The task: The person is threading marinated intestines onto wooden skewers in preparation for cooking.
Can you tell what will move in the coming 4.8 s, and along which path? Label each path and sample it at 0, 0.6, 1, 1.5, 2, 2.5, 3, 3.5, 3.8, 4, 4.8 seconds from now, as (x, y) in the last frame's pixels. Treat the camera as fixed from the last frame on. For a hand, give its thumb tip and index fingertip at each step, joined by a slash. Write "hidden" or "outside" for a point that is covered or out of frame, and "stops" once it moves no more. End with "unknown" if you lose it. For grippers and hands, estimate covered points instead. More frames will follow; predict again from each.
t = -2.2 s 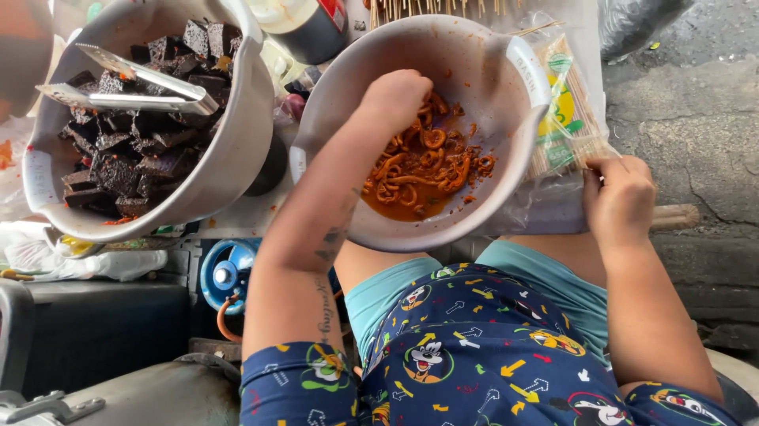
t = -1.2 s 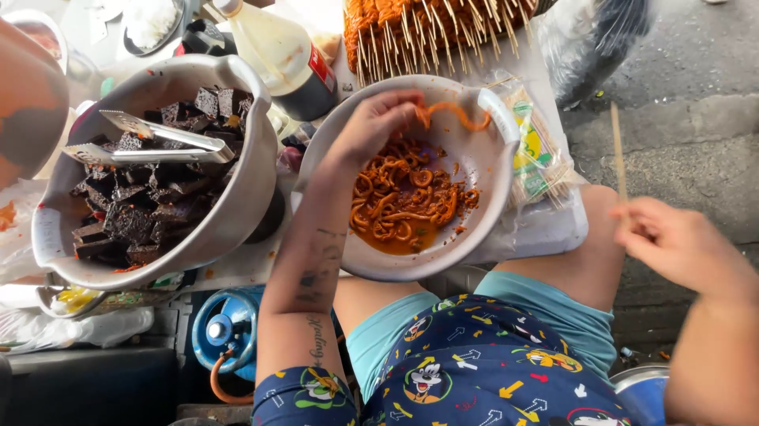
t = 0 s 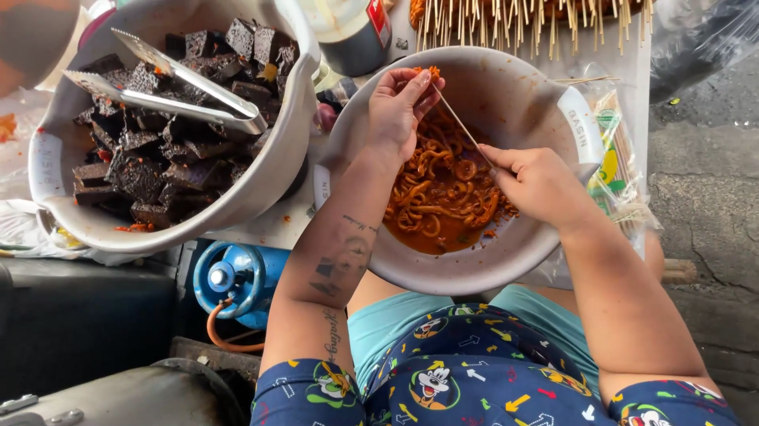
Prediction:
wooden skewer: (461, 125) (467, 129) (470, 125) (464, 129) (464, 133) (475, 126) (469, 136) (469, 133) (470, 137) (468, 138) (474, 135)
long orange marinated intestine strand: (431, 80) (441, 84) (453, 98) (437, 93) (439, 95) (459, 102) (446, 111) (447, 107) (452, 111) (447, 112) (454, 106)
left hand: (427, 76)/(417, 81) (427, 77)/(427, 74) (446, 85)/(435, 91) (423, 73)/(413, 81) (429, 78)/(423, 84) (453, 81)/(447, 93) (428, 76)/(415, 80) (442, 82)/(433, 92) (433, 75)/(439, 88) (426, 77)/(418, 86) (438, 82)/(430, 90)

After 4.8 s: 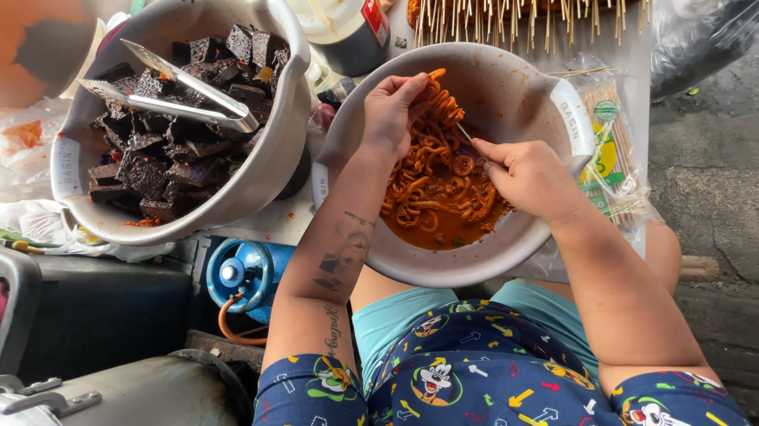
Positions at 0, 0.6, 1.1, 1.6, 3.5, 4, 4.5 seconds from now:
left hand: (427, 79)/(419, 87) (414, 73)/(398, 77) (425, 77)/(411, 89) (421, 77)/(427, 79) (271, 335)/(263, 329) outside (311, 280)/(298, 277)

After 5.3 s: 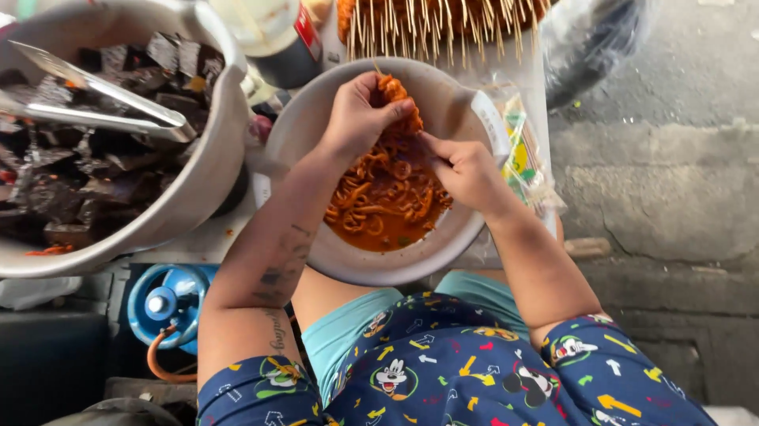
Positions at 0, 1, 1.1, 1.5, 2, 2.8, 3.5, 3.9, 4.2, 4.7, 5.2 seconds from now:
wooden skewer: (415, 127) (428, 132) (420, 130) (405, 138) (412, 138) (411, 133) (410, 136) (407, 141) (407, 138) stops
long orange marinated intestine strand: (400, 106) (416, 98) (406, 105) (394, 123) (400, 118) (400, 118) (397, 119) (394, 126) (394, 124) (395, 120) (400, 120)
short orange marinated intestine strand: hidden (386, 102) (372, 89) (357, 75) (367, 76) (386, 90) (365, 85) (371, 94) stops
left hand: (414, 108)/(401, 92) (380, 103)/(381, 111) (365, 86)/(365, 81) (357, 75)/(347, 75) (367, 80)/(350, 79) (375, 84)/(369, 90) (355, 77)/(344, 75) (359, 82)/(361, 72) (364, 75)/(360, 80) (351, 70)/(367, 80) (362, 78)/(355, 84)
right hand: (422, 154)/(405, 133) (437, 157)/(431, 142) (433, 162)/(434, 159) (426, 167)/(418, 147) (429, 164)/(424, 144) (429, 158)/(416, 149) (429, 161)/(416, 148) (427, 163)/(414, 148) stops

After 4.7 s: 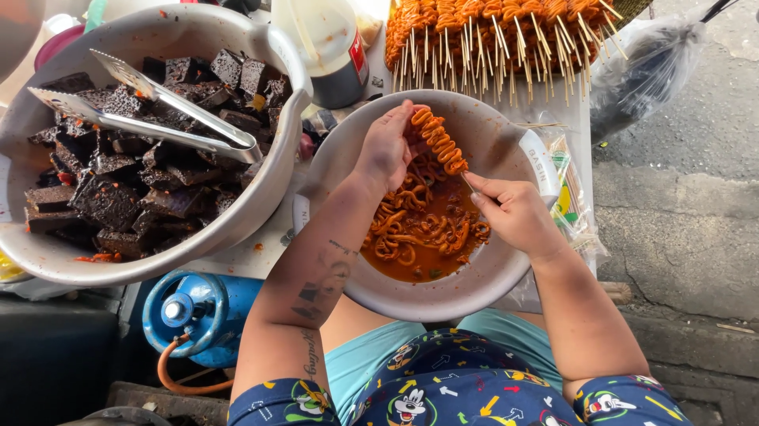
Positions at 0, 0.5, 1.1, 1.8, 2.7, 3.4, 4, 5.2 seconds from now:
wooden skewer: (458, 168) (461, 167) (462, 164) (469, 159) (467, 147) (504, 37) hidden hidden
long orange marinated intestine strand: (447, 151) (451, 152) (452, 149) (459, 144) (455, 126) (495, 10) hidden hidden
short orange marinated intestine strand: (425, 121) (428, 120) (435, 121) (439, 110) (436, 88) outside hidden hidden
left hand: (408, 99)/(422, 110) (418, 107)/(411, 113) (435, 109)/(429, 110) (465, 130)/(453, 127) (473, 134)/(456, 130) (405, 263)/(387, 218) (389, 250)/(375, 221) (423, 181)/(431, 173)
right hand: (478, 192)/(463, 175) (478, 193)/(463, 175) (479, 189)/(466, 171) (481, 183)/(471, 165) (490, 190)/(480, 174) (517, 71)/(509, 48) (476, 58)/(496, 52) (571, 253)/(576, 248)

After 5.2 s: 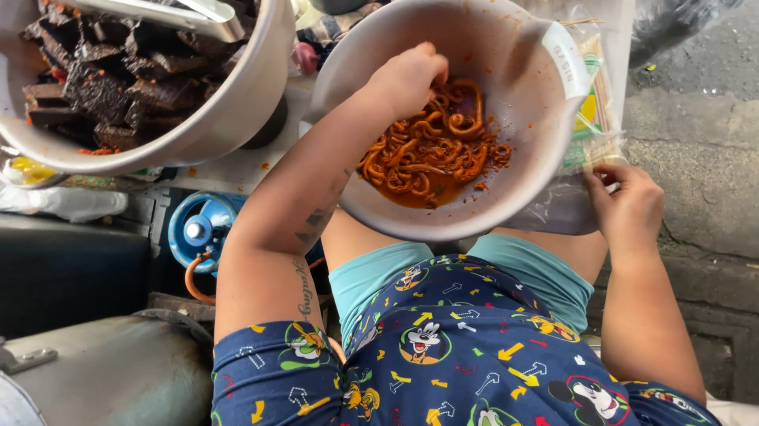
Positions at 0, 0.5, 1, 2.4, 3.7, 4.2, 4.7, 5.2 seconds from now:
wooden skewer: hidden hidden (656, 198) (468, 45) (470, 53) (467, 61) stops
long orange marinated intestine strand: hidden hidden (455, 87) (456, 106) (431, 2) (429, 10) outside (439, 15)
left hand: (431, 93)/(439, 84) (453, 134)/(460, 132) (418, 102)/(427, 106) (451, 99)/(444, 101) (426, 6)/(415, 1) (431, 15)/outside (424, 3)/(420, 3) (433, 3)/(423, 15)
right hand: (589, 173)/(595, 169) (614, 196)/(618, 189) outside/(716, 278) (502, 113)/(497, 109) (507, 107)/(493, 84) (502, 108)/(487, 83) stops

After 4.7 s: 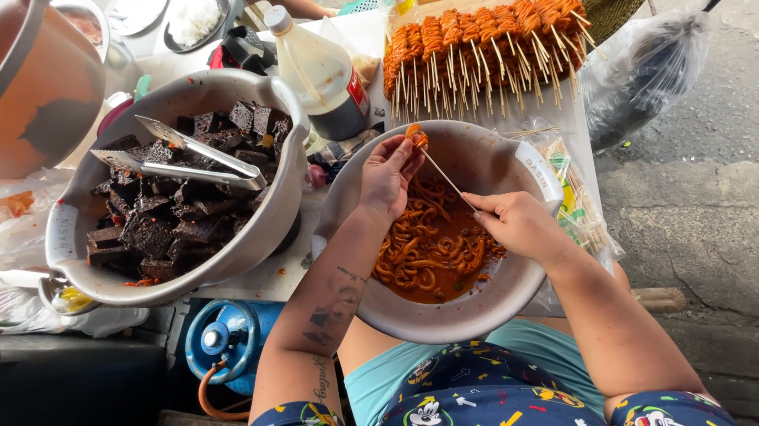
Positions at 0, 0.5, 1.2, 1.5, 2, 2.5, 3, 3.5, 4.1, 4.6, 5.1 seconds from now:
long orange marinated intestine strand: (416, 137) (418, 149) (414, 155) (415, 152) (418, 153) (427, 156) (434, 160) (431, 160) (434, 158) (437, 153) (426, 157)
left hand: (405, 141)/(403, 141) (412, 142)/(406, 149) (404, 138)/(395, 151) (406, 146)/(398, 140) (405, 143)/(401, 145) (421, 151)/(415, 155) (435, 162)/(435, 153) (416, 149)/(416, 147) (414, 146)/(412, 141) (421, 148)/(422, 160) (405, 139)/(405, 136)

